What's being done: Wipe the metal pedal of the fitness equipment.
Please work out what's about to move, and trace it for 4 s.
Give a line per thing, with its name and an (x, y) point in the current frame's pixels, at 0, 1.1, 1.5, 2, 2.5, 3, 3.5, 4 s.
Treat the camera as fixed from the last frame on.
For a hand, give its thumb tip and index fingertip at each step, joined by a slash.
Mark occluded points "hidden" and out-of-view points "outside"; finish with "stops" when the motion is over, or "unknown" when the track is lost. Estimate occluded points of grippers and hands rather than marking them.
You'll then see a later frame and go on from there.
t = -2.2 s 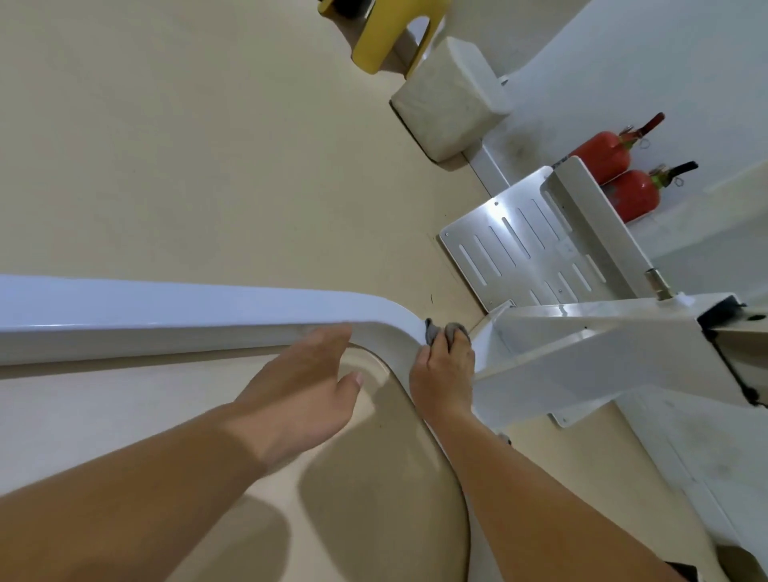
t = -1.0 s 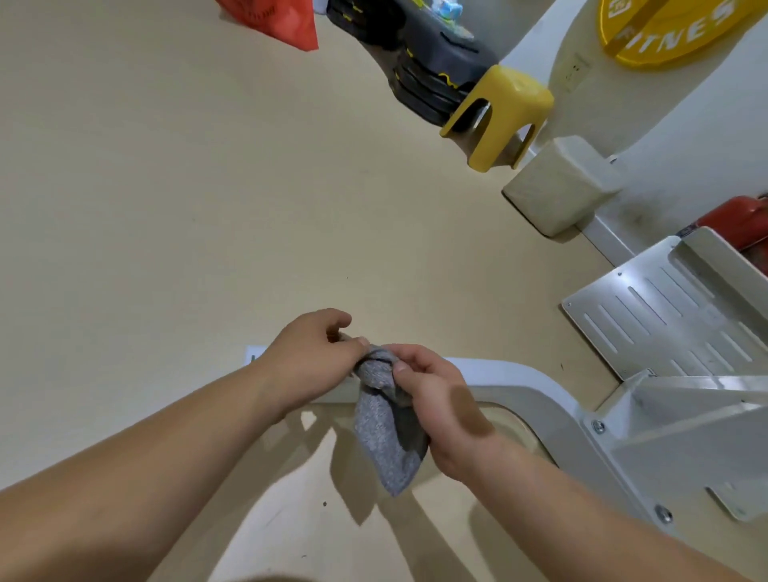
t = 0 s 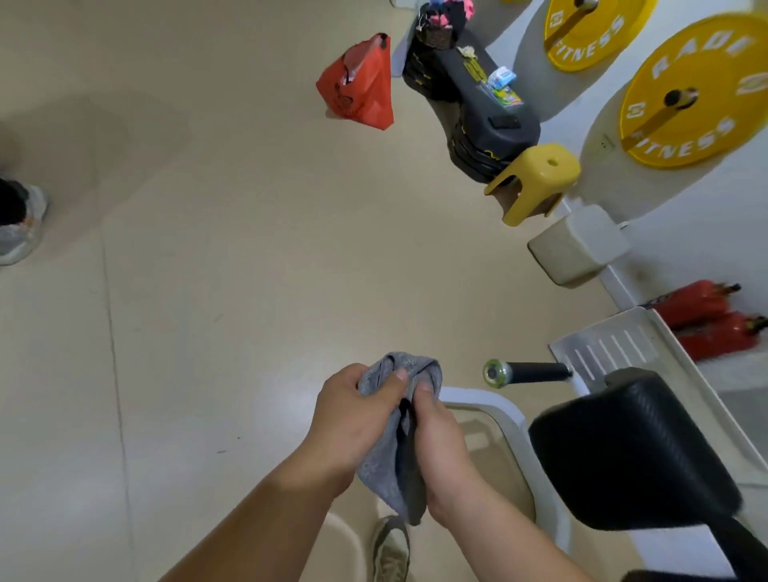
gray towel: (398, 434) (601, 143) (672, 175) (711, 231) (658, 318) (601, 390) (590, 412) (592, 405)
left hand: (404, 373)/(397, 389) (615, 112)/(587, 134) (679, 178)/(663, 178) (715, 227)/(748, 235) (669, 315)/(675, 322) (608, 382)/(610, 387) (601, 412)/(596, 410) (600, 409)/(596, 403)
right hand: (418, 384)/(386, 388) (618, 166)/(603, 164) (680, 208)/(669, 226) (706, 241)/(715, 238) (700, 363)/(680, 358) (635, 408)/(633, 413) (613, 411)/(607, 414) (615, 414)/(610, 415)

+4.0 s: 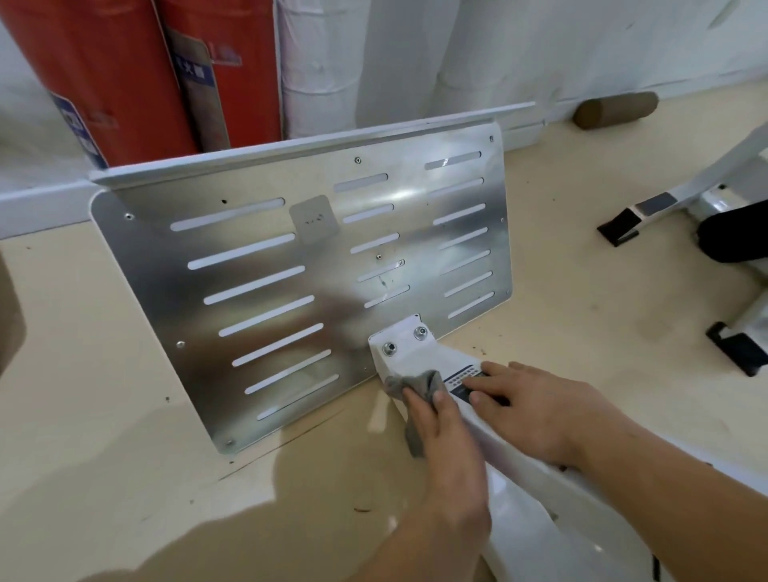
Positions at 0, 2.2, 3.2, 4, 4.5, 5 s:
gray towel: (415, 396) (430, 434) outside outside outside outside
left hand: (434, 390)/(402, 374) (392, 396)/(406, 395) outside outside outside (407, 501)/(483, 570)
right hand: (475, 387)/(456, 379) (474, 352)/(481, 375) outside outside/(752, 503) (686, 575)/(682, 530) outside/(486, 565)

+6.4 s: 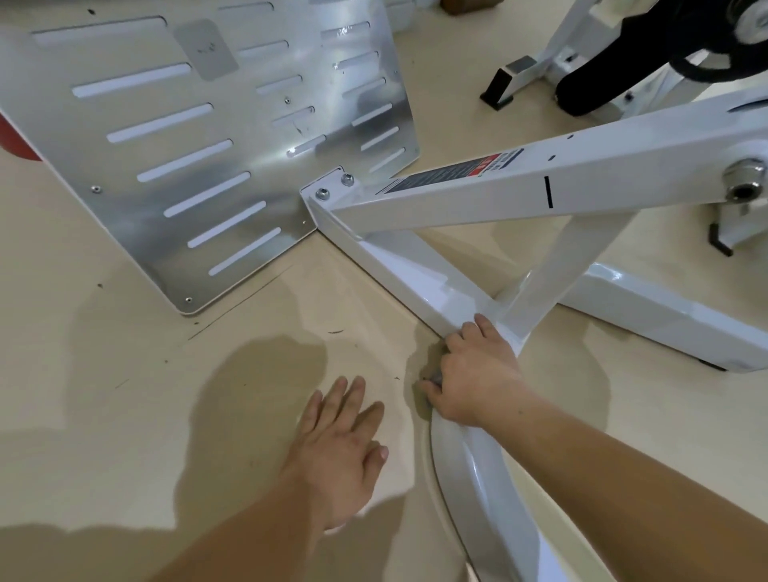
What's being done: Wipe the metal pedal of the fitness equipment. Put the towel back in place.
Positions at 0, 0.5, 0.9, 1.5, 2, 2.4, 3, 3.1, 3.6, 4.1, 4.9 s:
gray towel: (438, 374) (444, 388) (447, 448) (458, 423) (430, 427) (447, 522) outside outside outside outside outside
left hand: (382, 441)/(382, 395) (387, 424)/(379, 378) (382, 428)/(385, 384) (398, 426)/(404, 382) (355, 453)/(358, 398) (370, 528)/(368, 452) outside outside outside outside outside
right hand: (423, 379)/(450, 370) (432, 394)/(442, 358) (454, 514)/(441, 446) (441, 450)/(468, 391) (400, 474)/(415, 410) outside/(440, 540) outside outside outside outside outside

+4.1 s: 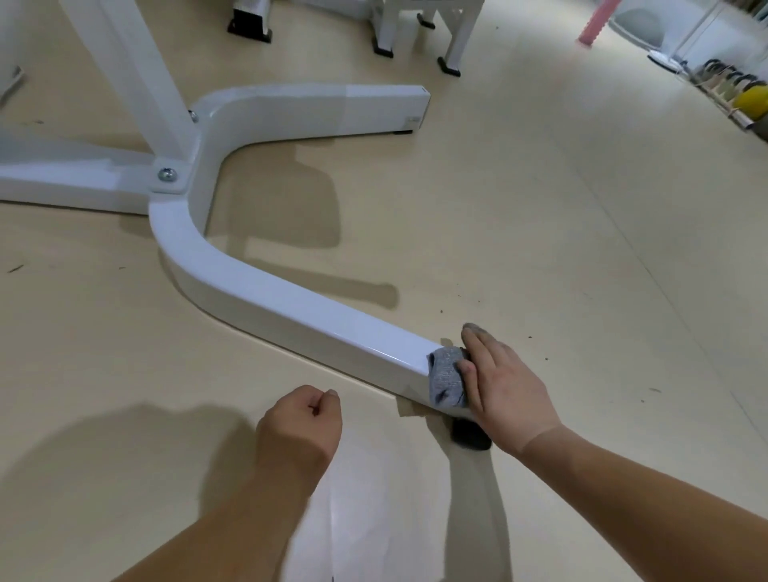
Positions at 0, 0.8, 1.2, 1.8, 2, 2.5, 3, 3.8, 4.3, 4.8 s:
gray towel: (451, 374) (378, 336) (301, 309) (46, 434) outside outside hidden hidden hidden hidden
left hand: (323, 390)/(319, 417) (296, 376)/(287, 407) (253, 352)/(255, 384) (11, 362)/(49, 385) outside outside unknown
right hand: (462, 361)/(465, 341) (375, 344)/(398, 316) (306, 308)/(319, 333) (70, 331)/(63, 378) outside outside unknown

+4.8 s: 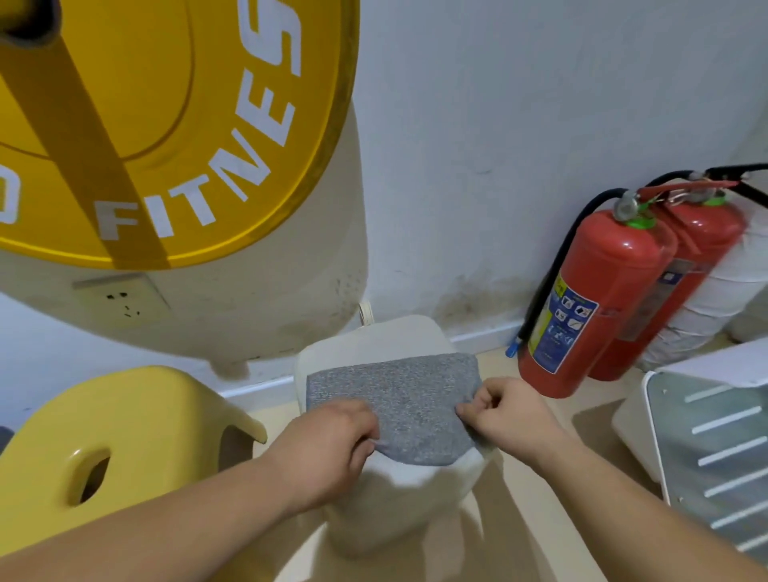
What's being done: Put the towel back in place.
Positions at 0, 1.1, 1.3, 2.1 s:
gray towel: (402, 404) (400, 398) (373, 394) (416, 390)
left hand: (372, 439)/(372, 443) (345, 389)/(325, 379) (316, 367)/(310, 372) (405, 351)/(402, 338)
right hand: (457, 408)/(486, 418) (466, 369)/(488, 388) (444, 366)/(473, 386) (456, 367)/(456, 375)

